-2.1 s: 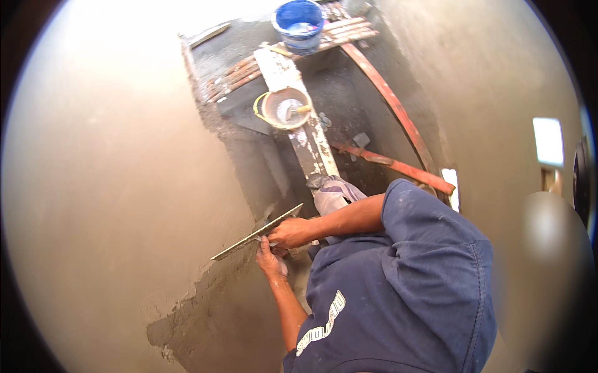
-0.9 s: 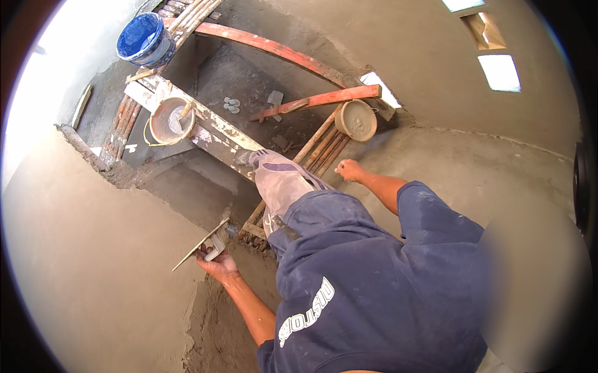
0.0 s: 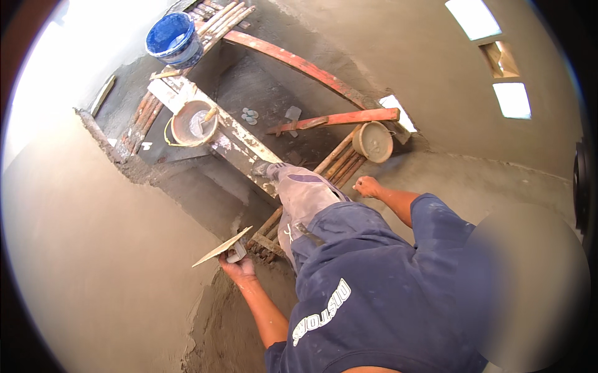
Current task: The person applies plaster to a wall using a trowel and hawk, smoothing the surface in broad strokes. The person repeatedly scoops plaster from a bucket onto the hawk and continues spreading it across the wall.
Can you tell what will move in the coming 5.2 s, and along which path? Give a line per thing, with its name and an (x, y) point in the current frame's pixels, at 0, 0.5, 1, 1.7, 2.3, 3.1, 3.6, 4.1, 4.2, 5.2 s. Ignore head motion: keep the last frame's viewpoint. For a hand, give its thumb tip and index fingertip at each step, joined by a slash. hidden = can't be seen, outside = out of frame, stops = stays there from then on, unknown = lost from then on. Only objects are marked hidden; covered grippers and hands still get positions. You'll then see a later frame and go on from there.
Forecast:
rectangular plastering float: (222, 247) (225, 242) (246, 218) (287, 206) (281, 202) (285, 240) (295, 270) (276, 266) (274, 263) (257, 243)
tan plaster bucket with wire handle: (373, 142) (373, 142) (373, 142) (373, 143) (373, 141) (311, 143) (242, 150) stops
left hand: (220, 251)/(223, 244) (222, 245)/(226, 240) (242, 219)/(246, 214) (282, 208)/(286, 203) (277, 205)/(281, 199) (283, 245)/(284, 236) (292, 273)/(293, 264) (276, 268)/(277, 260) (273, 266)/(275, 258) (256, 246)/(259, 236)
right hand: (353, 187)/(358, 188) (376, 178)/(381, 179) (383, 153)/(385, 158) (389, 152)/(385, 155) (395, 149)/(391, 154) (323, 142)/(325, 149) (252, 145)/(258, 150) (251, 149)/(254, 152) (251, 147)/(254, 148) (177, 152)/(180, 136)

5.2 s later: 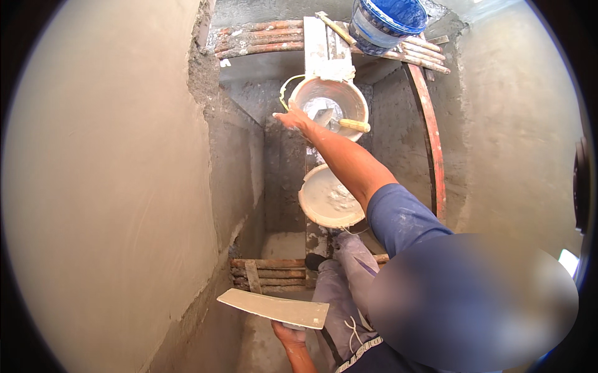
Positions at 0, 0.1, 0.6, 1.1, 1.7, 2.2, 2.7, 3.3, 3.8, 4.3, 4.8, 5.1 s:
rectangular plastering float: (274, 309) (272, 306) (269, 304) (269, 299) (271, 300) (264, 295) (268, 296) (267, 316) (272, 361) (280, 368) outside (289, 368)
tan bucket with yellow handle: (328, 109) (328, 109) (332, 111) (321, 63) (330, 35) (339, 43) (329, 37) stops
left hand: (270, 312)/(280, 302) (268, 311)/(279, 301) (266, 307)/(275, 299) (266, 303)/(275, 294) (267, 304)/(276, 295) (263, 302)/(272, 292) (265, 300)/(275, 290) (266, 320)/(271, 307) (272, 368)/(273, 354) (289, 369)/(281, 363) outside/(282, 370) (302, 364)/(292, 362)
right hand: (274, 114)/(292, 100) (276, 111)/(291, 99) (341, 96)/(336, 101) (336, 29)/(331, 33) (342, 28)/(342, 31) (344, 24)/(342, 27) (334, 9)/(333, 13) (376, 269)/(381, 262) (386, 308)/(396, 303) (366, 309)/(372, 297) (379, 253)/(385, 252) (387, 240)/(391, 234)

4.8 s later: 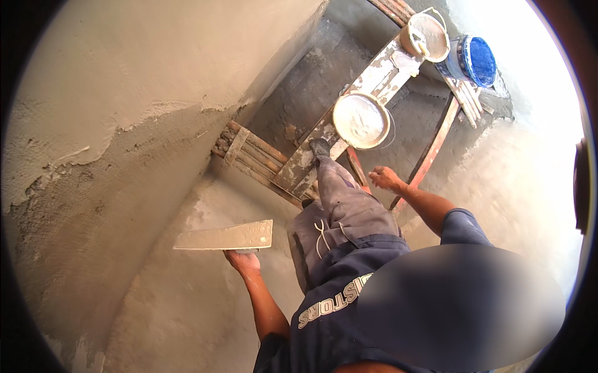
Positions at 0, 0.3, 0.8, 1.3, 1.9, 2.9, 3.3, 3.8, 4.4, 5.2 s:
rectangular plastering float: (226, 238) (237, 236) (252, 240) (261, 230) (276, 182) (271, 173) (275, 179) (273, 209) (281, 207) (287, 201)
small trowel with wooden handle: (421, 44) (421, 44) (421, 44) (421, 44) (421, 44) (427, 46) (445, 78) (385, 151) (382, 143) (358, 129)
left hand: (241, 239)/(232, 234) (253, 237)/(243, 232) (264, 244)/(256, 236) (259, 232)/(263, 225) (276, 183)/(283, 179) (269, 173)/(276, 171) (274, 179)/(282, 176) (270, 212)/(277, 205) (275, 214)/(282, 209) (281, 206)/(289, 199)
right hand: (369, 174)/(371, 179) (377, 172)/(380, 171) (379, 168)/(386, 165) (407, 137)/(408, 140) (388, 105)/(383, 112) (431, 54)/(432, 60) (440, 105)/(438, 102) (382, 170)/(388, 167) (381, 160)/(386, 158) (342, 146)/(350, 142)

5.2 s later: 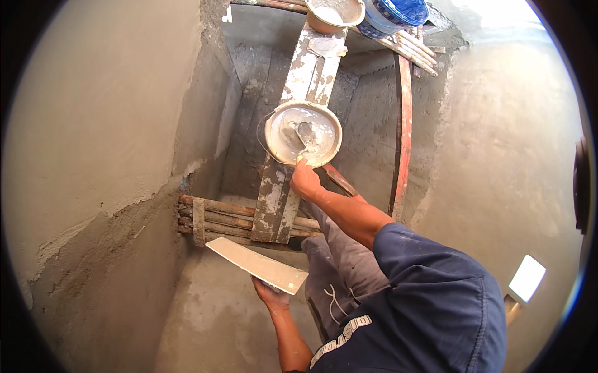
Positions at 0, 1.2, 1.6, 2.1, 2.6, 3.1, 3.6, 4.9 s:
rectangular plastering float: (257, 265) (249, 263) (247, 264) (247, 265) (245, 263) (247, 260) (245, 261) (250, 256)
small trowel with wooden handle: (305, 146) (317, 139) (318, 142) (309, 139) (332, 154) (332, 146) (305, 122) (317, 145)
left hand: (253, 273)/(259, 261) (245, 272)/(251, 258) (243, 274)/(250, 260) (243, 273)/(249, 259) (243, 270)/(250, 256) (239, 268)/(248, 254) (236, 271)/(245, 256) (247, 264)/(254, 254)
right hand: (297, 173)/(304, 165) (327, 160)/(326, 149) (330, 172)/(330, 152) (325, 159)/(318, 146) (343, 173)/(349, 167) (334, 165)/(343, 158) (321, 134)/(318, 129) (318, 157)/(324, 155)

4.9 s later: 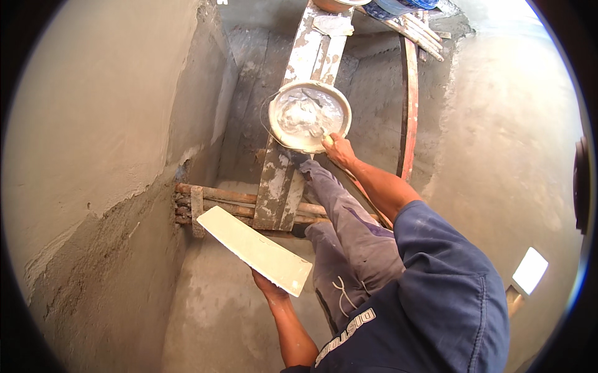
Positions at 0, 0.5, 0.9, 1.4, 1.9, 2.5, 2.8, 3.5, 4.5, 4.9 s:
rectangular plastering float: (255, 250) (255, 232) (253, 187) (288, 140) (254, 149) (241, 169) (243, 167) (256, 158) (274, 145) (261, 139)
small trowel with wooden handle: (322, 128) (310, 140) (321, 143) (323, 143) (349, 132) (325, 137) (331, 141) (335, 145) (332, 157) (323, 170)
left hand: (253, 259)/(260, 247) (255, 240)/(262, 231) (252, 194)/(261, 188) (282, 150)/(296, 146) (252, 169)/(263, 162) (242, 187)/(252, 179) (240, 185)/(251, 178) (243, 176)/(254, 169) (257, 161)/(268, 155) (250, 159)/(262, 152)
right hand: (324, 140)/(330, 138) (314, 147)/(318, 150) (327, 159)/(328, 155) (335, 167)/(334, 149) (356, 162)/(357, 147) (322, 143)/(325, 145) (333, 152)/(333, 154) (338, 165)/(340, 167) (336, 164)/(338, 150) (336, 168)/(338, 157)

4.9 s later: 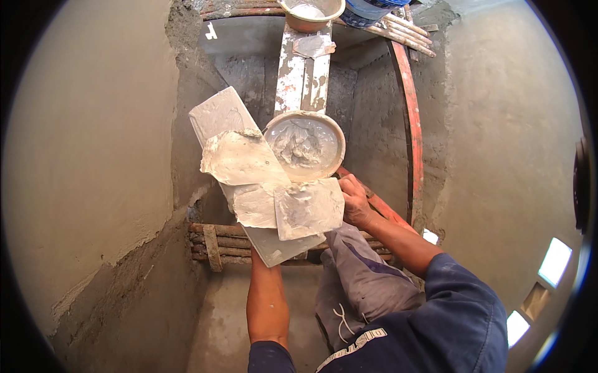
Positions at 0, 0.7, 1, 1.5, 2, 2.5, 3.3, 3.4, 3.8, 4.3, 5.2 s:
rectangular plastering float: (256, 178) (261, 206) (250, 242) (230, 321) outside outside outside outside hidden outside outside
small trowel with wooden handle: (310, 208) (327, 152) (315, 167) (315, 167) (315, 167) hidden hidden hidden hidden hidden hidden
left hand: (247, 199)/(259, 190) (253, 226)/(264, 216) (256, 267)/(265, 254) (243, 329)/(241, 312) outside/(177, 369) outside/(168, 372) outside outside unknown
right hand: (328, 200)/(327, 191) (342, 176)/(345, 164) (344, 180)/(345, 163) (327, 212)/(323, 202) (296, 180)/(293, 169) (242, 122)/(241, 116) (237, 196)/(237, 184) (231, 205)/(233, 191) (223, 207)/(227, 204) (241, 230)/(240, 227) (199, 253)/(203, 246)

